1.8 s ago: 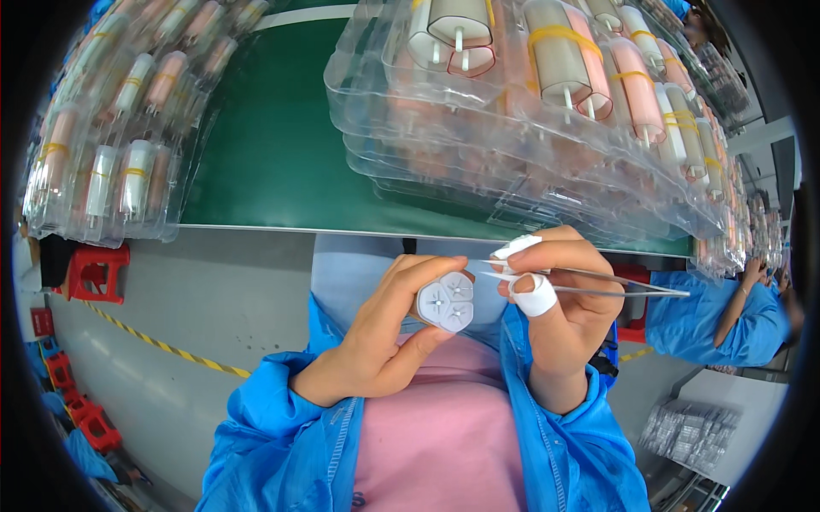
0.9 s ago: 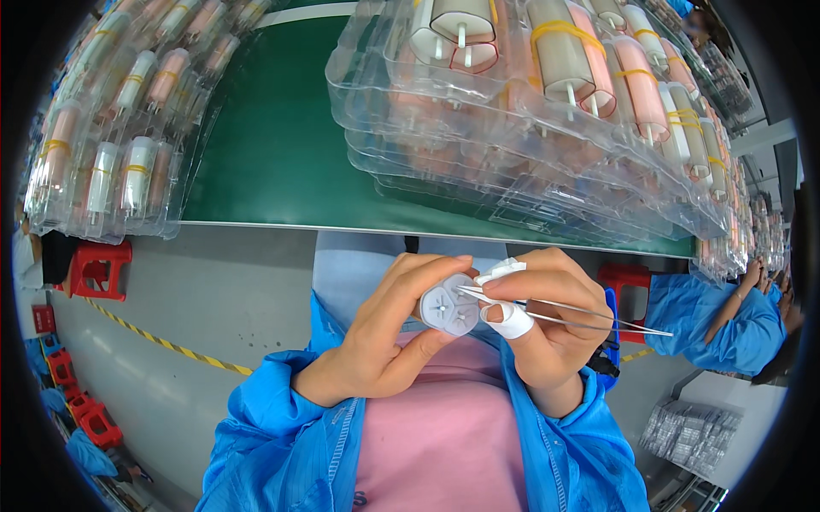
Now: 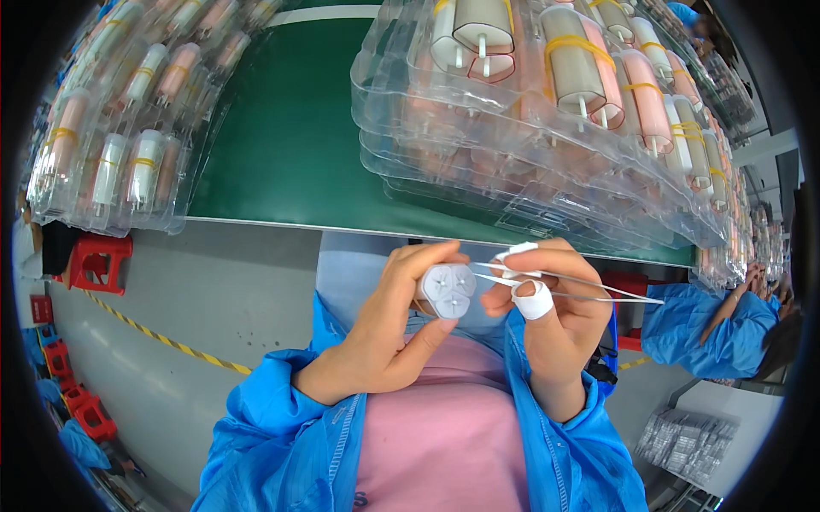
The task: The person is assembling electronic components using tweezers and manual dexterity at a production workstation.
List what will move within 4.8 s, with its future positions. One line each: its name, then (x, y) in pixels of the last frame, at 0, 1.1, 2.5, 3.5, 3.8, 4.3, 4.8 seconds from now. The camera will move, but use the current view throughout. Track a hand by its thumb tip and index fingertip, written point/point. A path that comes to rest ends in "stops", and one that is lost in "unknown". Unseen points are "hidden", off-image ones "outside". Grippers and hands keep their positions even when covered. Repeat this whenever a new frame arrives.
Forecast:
metal tweezers with white tips: (569, 284) (560, 307) (558, 311) (561, 268) (554, 262) (556, 274) (553, 268)
left hand: (452, 321)/(453, 249) (443, 317)/(466, 258) (438, 308)/(458, 255) (436, 302)/(464, 258) (429, 297)/(456, 255) (423, 305)/(458, 256) (425, 296)/(455, 259)
right hand: (509, 292)/(510, 261) (486, 303)/(490, 288) (478, 304)/(487, 286) (482, 284)/(479, 274) (478, 281)/(476, 272) (481, 290)/(480, 276) (476, 285)/(475, 274)

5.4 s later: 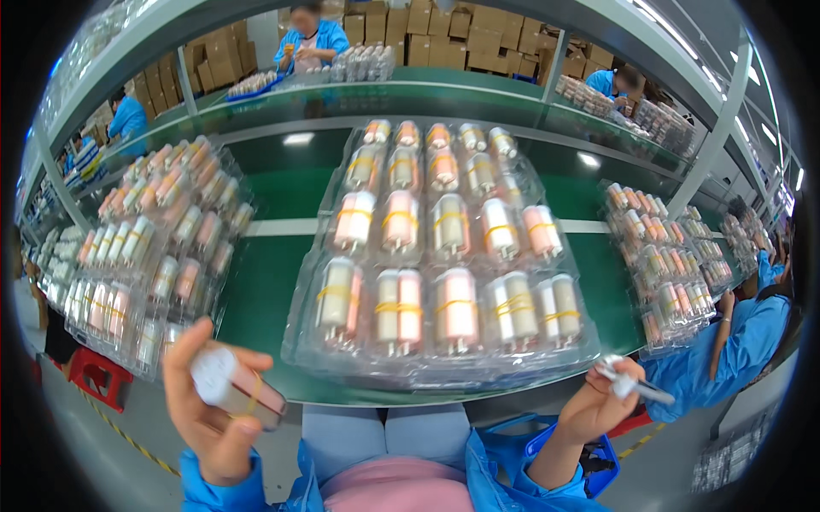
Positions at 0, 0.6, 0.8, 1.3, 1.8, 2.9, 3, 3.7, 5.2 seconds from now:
metal tweezers with white tips: (637, 385) (589, 356) (589, 359) (585, 354) (596, 360) (431, 444) (430, 444) (427, 437) (426, 448)
rubber-banded bundle of three small bottles: (238, 388) (517, 177) (508, 179) (508, 179) (508, 179) hidden hidden hidden hidden
rubber-banded bundle of three small bottles: (377, 132) (377, 132) (377, 132) (373, 135) (379, 86) (368, 438) stops
left hand: (267, 419)/(223, 322) (528, 174)/(507, 150) (504, 158)/(487, 143) (377, 125)/(366, 117) (387, 100)/(377, 72) (384, 458)/(374, 416) stops
right hand: (622, 377)/(616, 367) (565, 345)/(567, 341) (566, 347)/(569, 340) (563, 345)/(571, 334) (577, 344)/(579, 339) (388, 452)/(391, 434) (388, 452)/(390, 434) (387, 440)/(388, 430) (382, 446)/(385, 435)

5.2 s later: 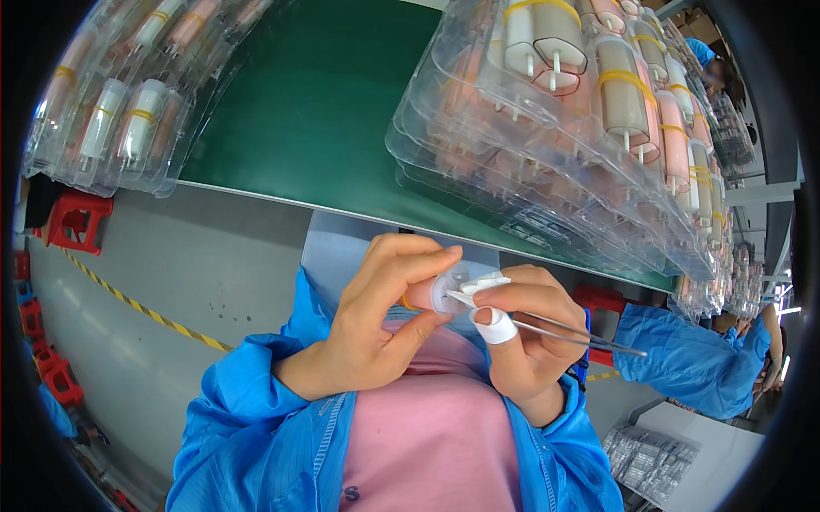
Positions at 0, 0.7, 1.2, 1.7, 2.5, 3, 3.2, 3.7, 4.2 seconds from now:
metal tweezers with white tips: (548, 328) (558, 304) (556, 318) (557, 302) (568, 309) (565, 309) (566, 302) (565, 305) (563, 309)
right hand: (470, 311)/(485, 294) (488, 301)/(497, 285) (474, 306)/(482, 289) (473, 299)/(480, 286) (497, 302)/(511, 281) (488, 295)/(502, 277) stops

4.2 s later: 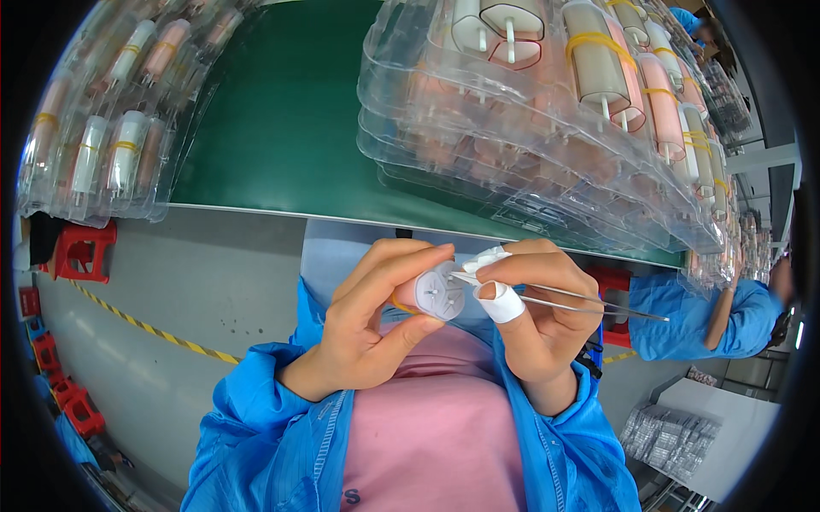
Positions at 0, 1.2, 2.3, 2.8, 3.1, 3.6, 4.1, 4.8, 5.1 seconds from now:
metal tweezers with white tips: (560, 298) (579, 288) (553, 297) (553, 301) (554, 300) (552, 263) (553, 300) (560, 290) (557, 296)
rubber-banded bundle of three small bottles: (433, 292) (418, 299) (439, 288) stops
left hand: (439, 323)/(442, 249) (444, 324)/(428, 250) (429, 299)/(444, 255) (430, 300)/(442, 253) (435, 306)/(445, 255) (423, 301)/(444, 258) (433, 304)/(439, 252) (431, 310)/(440, 256) (436, 312)/(439, 254)
right hand: (479, 289)/(486, 271) (503, 287)/(515, 261) (473, 297)/(484, 278) (473, 297)/(482, 278) (475, 297)/(484, 278) (465, 279)/(467, 267) (471, 297)/(480, 276) (485, 291)/(498, 272) (478, 293)/(492, 273)

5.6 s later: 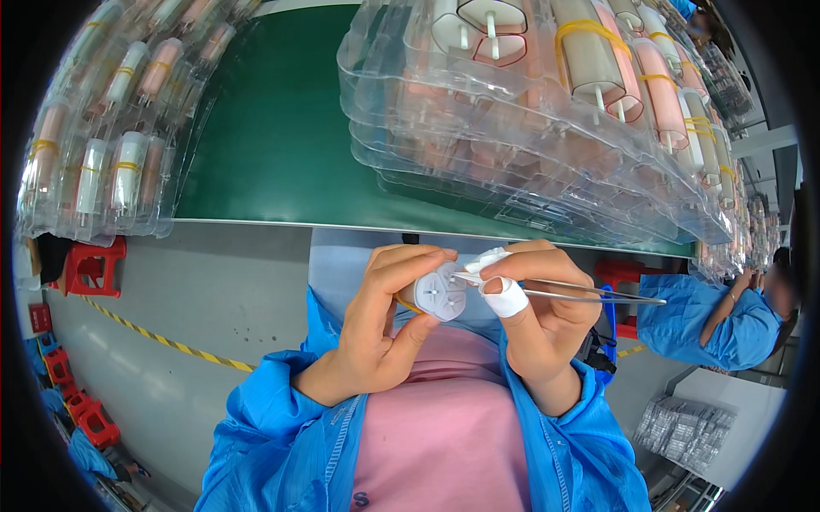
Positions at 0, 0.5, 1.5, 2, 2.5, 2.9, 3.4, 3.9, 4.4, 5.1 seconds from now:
metal tweezers with white tips: (559, 289) (556, 287) (566, 300) (565, 309) (569, 303) (584, 285) (559, 279) (547, 316) (542, 317) (539, 311)
rubber-banded bundle of three small bottles: (436, 292) (434, 289) (440, 300) (441, 303) (443, 303) (433, 311) (435, 290) stops
left hand: (442, 316)/(438, 255) (438, 311)/(439, 259) (443, 324)/(445, 261) (442, 323)/(445, 266) (443, 322)/(447, 267) (450, 329)/(437, 263) (447, 324)/(436, 240) (445, 303)/(442, 248) (435, 302)/(443, 250) (426, 301)/(440, 248)
right hand: (482, 286)/(491, 270) (469, 282)/(474, 270) (484, 298)/(493, 278) (478, 299)/(484, 281) (487, 296)/(494, 278) (496, 285)/(502, 257) (496, 282)/(504, 248) (463, 320)/(473, 290) (456, 317)/(465, 291) (454, 302)/(455, 287)

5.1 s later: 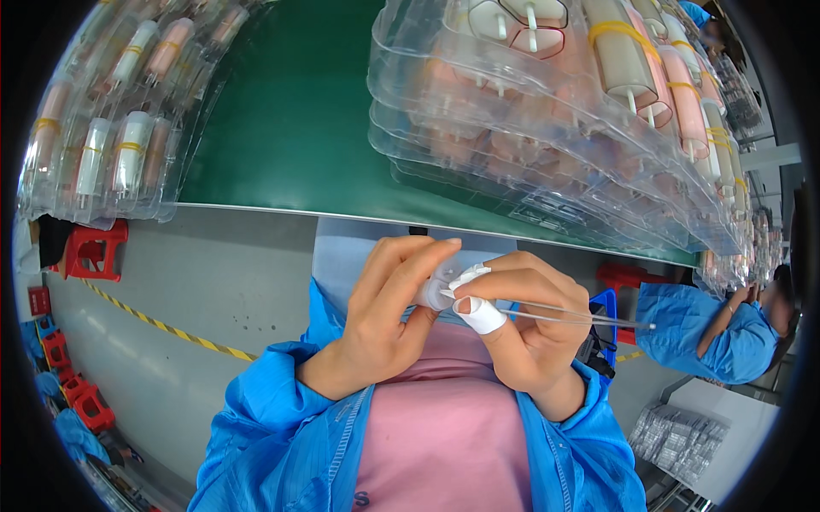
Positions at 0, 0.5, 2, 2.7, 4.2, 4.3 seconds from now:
metal tweezers with white tips: (551, 312) (562, 302) (572, 307) (570, 302) (569, 310) (569, 309)
rubber-banded bundle of three small bottles: (438, 284) (439, 285) (447, 300) stops
left hand: (433, 297)/(452, 244) (437, 296)/(452, 237) (450, 314)/(462, 254) (448, 309)/(464, 253) (453, 317)/(466, 253) (453, 317)/(465, 251)
right hand: (466, 300)/(467, 284) (475, 308)/(482, 283) (484, 308)/(496, 280) (487, 295)/(495, 277) (481, 303)/(489, 286) (481, 301)/(489, 284)

